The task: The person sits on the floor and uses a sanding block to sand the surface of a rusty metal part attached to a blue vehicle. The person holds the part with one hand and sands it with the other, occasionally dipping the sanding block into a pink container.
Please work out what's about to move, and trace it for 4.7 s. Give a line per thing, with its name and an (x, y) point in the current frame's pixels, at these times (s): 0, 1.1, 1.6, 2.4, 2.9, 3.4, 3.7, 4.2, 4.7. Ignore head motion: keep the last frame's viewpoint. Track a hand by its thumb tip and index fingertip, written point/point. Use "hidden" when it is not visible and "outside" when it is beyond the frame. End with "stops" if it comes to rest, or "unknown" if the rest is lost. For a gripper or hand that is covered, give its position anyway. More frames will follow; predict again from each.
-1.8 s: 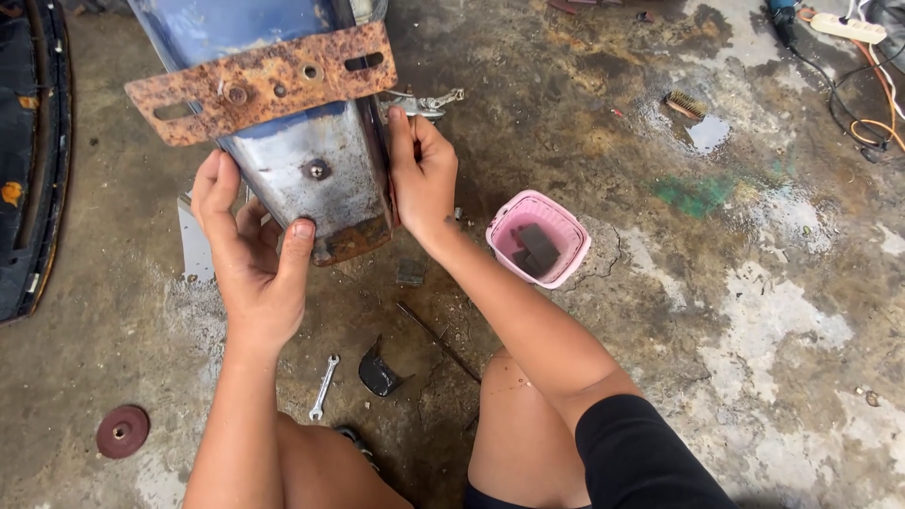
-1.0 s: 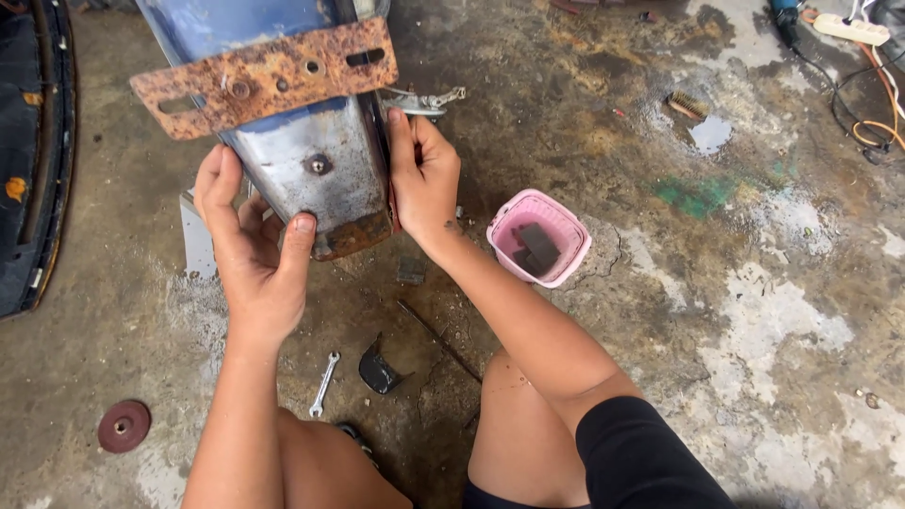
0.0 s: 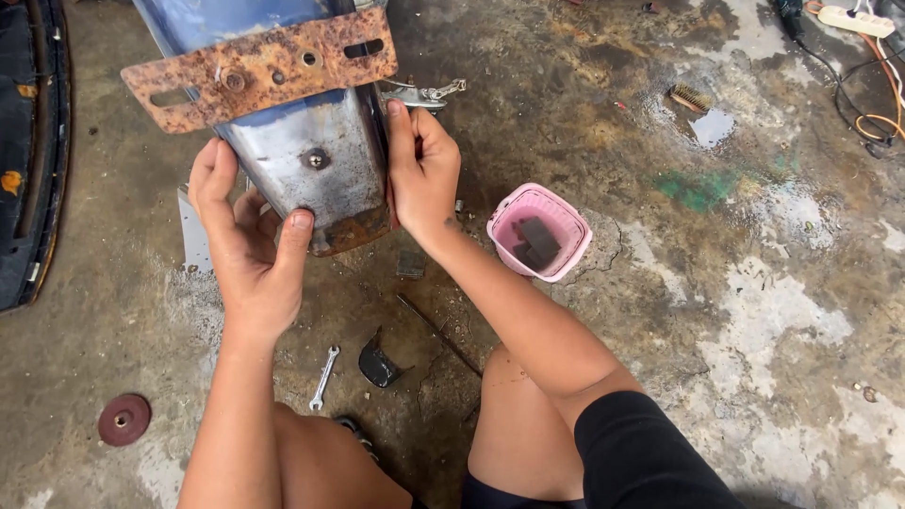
red sandpaper sheet: (392, 205) (392, 205) (393, 211) (431, 164) (432, 165) (426, 166) (436, 159) (400, 204) (401, 207)
right hand: (399, 110)/(415, 159) (398, 122)/(410, 164) (398, 126)/(414, 168) (445, 88)/(442, 141) (445, 88)/(453, 141) (437, 90)/(451, 138) (452, 84)/(464, 131) (403, 112)/(390, 156) (412, 116)/(404, 157)

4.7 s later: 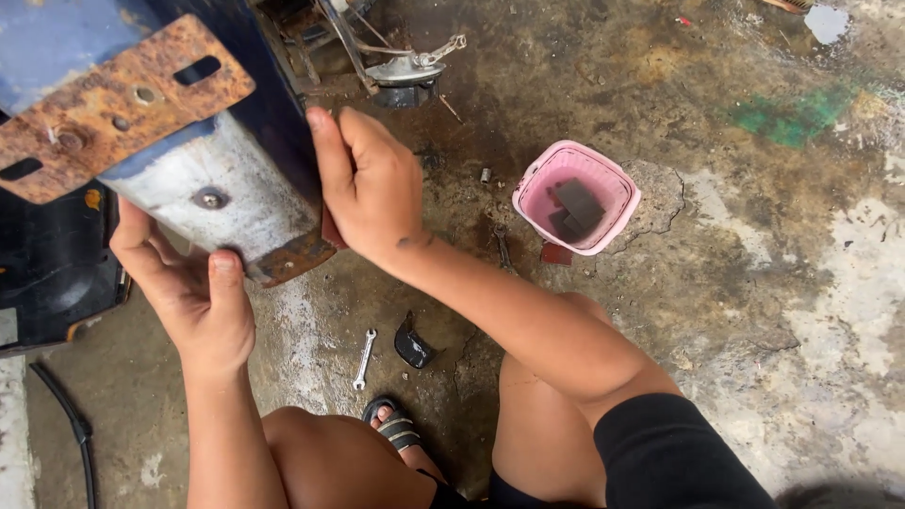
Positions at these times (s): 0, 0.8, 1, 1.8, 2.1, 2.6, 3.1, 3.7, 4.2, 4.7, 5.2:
red sandpaper sheet: (331, 228) (367, 156) (362, 166) (342, 204) (333, 208) (311, 222) (323, 224) (325, 216) (328, 217) (335, 228) (322, 243)
right hand: (320, 121)/(332, 167) (389, 44)/(405, 109) (404, 34)/(403, 118) (317, 94)/(353, 146) (315, 94)/(345, 143) (290, 105)/(322, 155) (295, 108)/(342, 165) (307, 107)/(343, 159) (314, 109)/(349, 163) (318, 122)/(347, 178) (300, 129)/(336, 187)

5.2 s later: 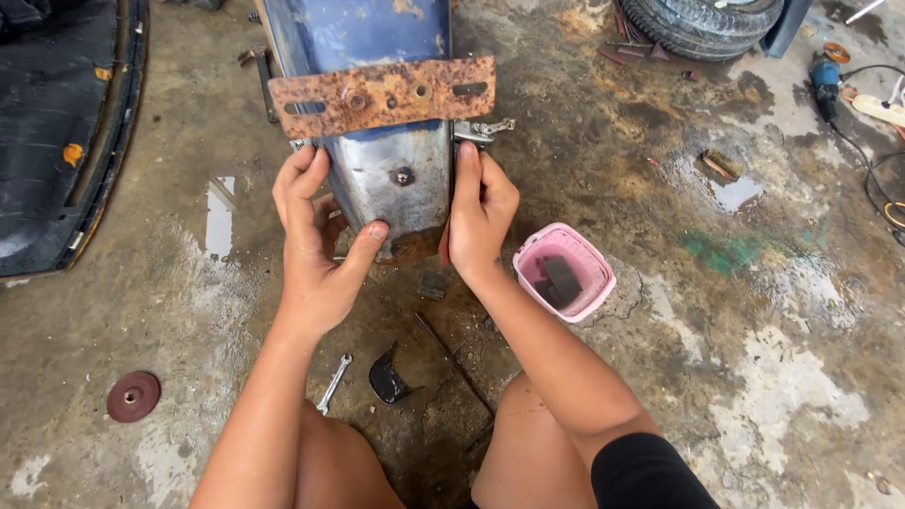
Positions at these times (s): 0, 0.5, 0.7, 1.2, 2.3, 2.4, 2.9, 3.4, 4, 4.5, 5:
left hand: (377, 227)/(324, 158) (377, 226)/(326, 159) (377, 228)/(322, 155) (376, 233)/(321, 160) (388, 231)/(325, 161) (382, 234)/(322, 169) (377, 230)/(299, 144) (385, 226)/(308, 135) stops
right hand: (469, 152)/(471, 202) (467, 150)/(472, 200) (473, 137)/(463, 188) (479, 145)/(468, 190) (472, 142)/(461, 173) (478, 141)/(462, 172) (476, 140)/(461, 173) (479, 137)/(461, 168) (482, 137)/(462, 169) (488, 133)/(465, 170) (484, 131)/(467, 184)

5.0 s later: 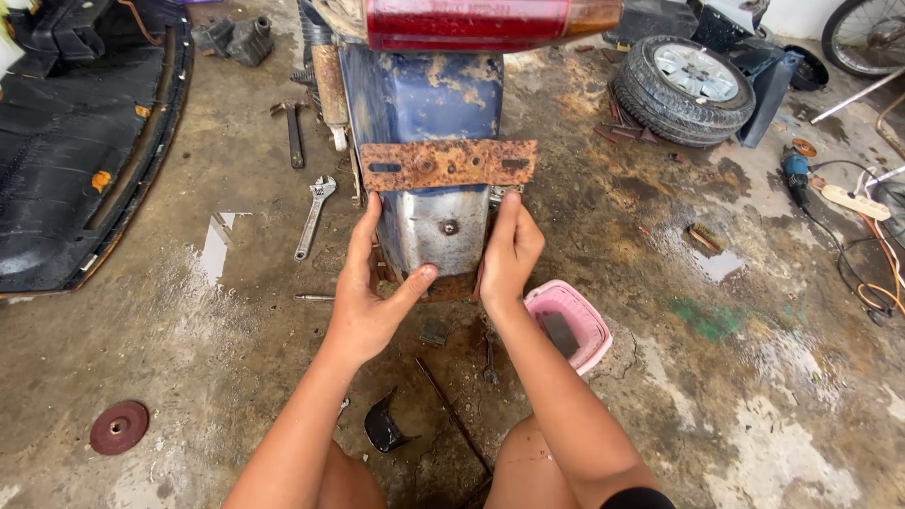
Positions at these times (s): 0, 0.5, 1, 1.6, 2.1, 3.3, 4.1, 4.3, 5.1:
right hand: (513, 197)/(495, 240) (520, 199)/(493, 226) (517, 197)/(496, 237) (513, 198)/(498, 239) (514, 193)/(497, 236) (498, 236)/(483, 247) (391, 337)/(480, 239) (379, 379)/(480, 253) (428, 362)/(493, 255)

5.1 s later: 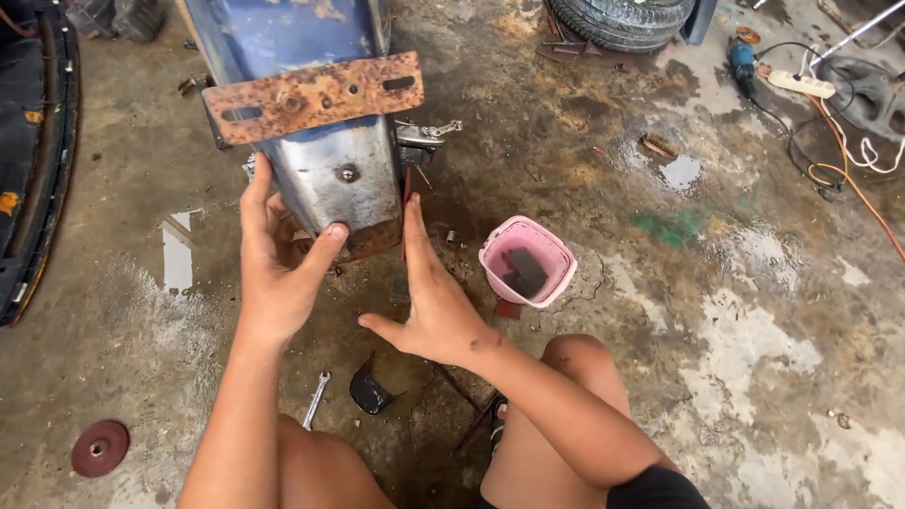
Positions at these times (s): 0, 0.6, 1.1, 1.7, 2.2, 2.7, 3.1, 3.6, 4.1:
red sandpaper sheet: (407, 188) (407, 184) (410, 189) (419, 199) (423, 193) (414, 160) (416, 192) (419, 179) (419, 169)
right hand: (362, 320)/(408, 196) (372, 297)/(414, 199) (387, 288)/(412, 194) (413, 219)/(419, 187) (419, 209)/(415, 191) (412, 167)/(404, 196) (416, 200)/(398, 218) (418, 185)/(399, 207) (419, 172)/(403, 199)

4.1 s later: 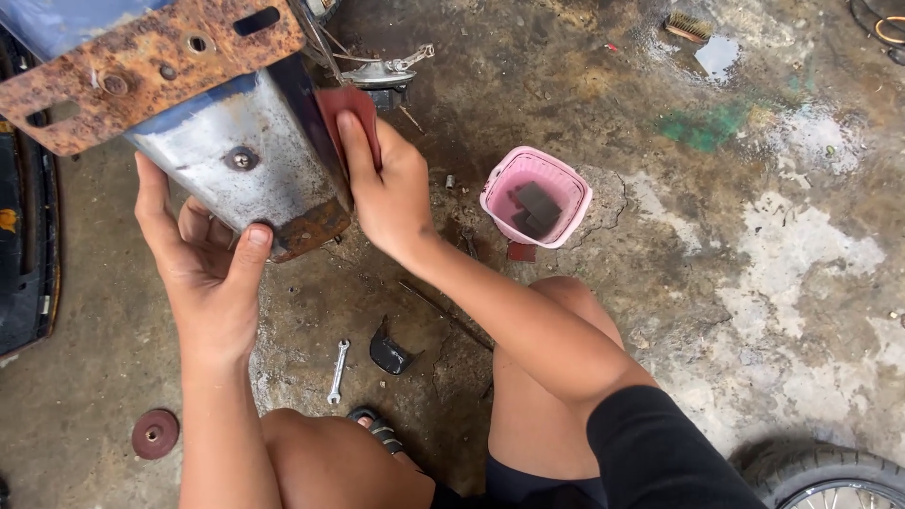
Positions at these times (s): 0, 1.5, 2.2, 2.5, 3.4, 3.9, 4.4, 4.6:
red sandpaper sheet: (348, 119) (360, 158) (359, 176) (357, 154) (361, 175) (359, 173) (360, 161) (370, 151)
left hand: (260, 231)/(144, 163) (263, 229)/(148, 160) (262, 227)/(148, 162) (260, 230)/(145, 164) (261, 225)/(146, 161) (258, 228)/(143, 163) (258, 233)/(161, 165) (282, 233)/(141, 160)
right hand: (346, 123)/(338, 160) (356, 158)/(356, 200) (353, 175)/(353, 215) (352, 155)/(354, 200) (354, 183)/(354, 223) (357, 178)/(341, 206) (361, 168)/(337, 177) (369, 158)/(361, 198)

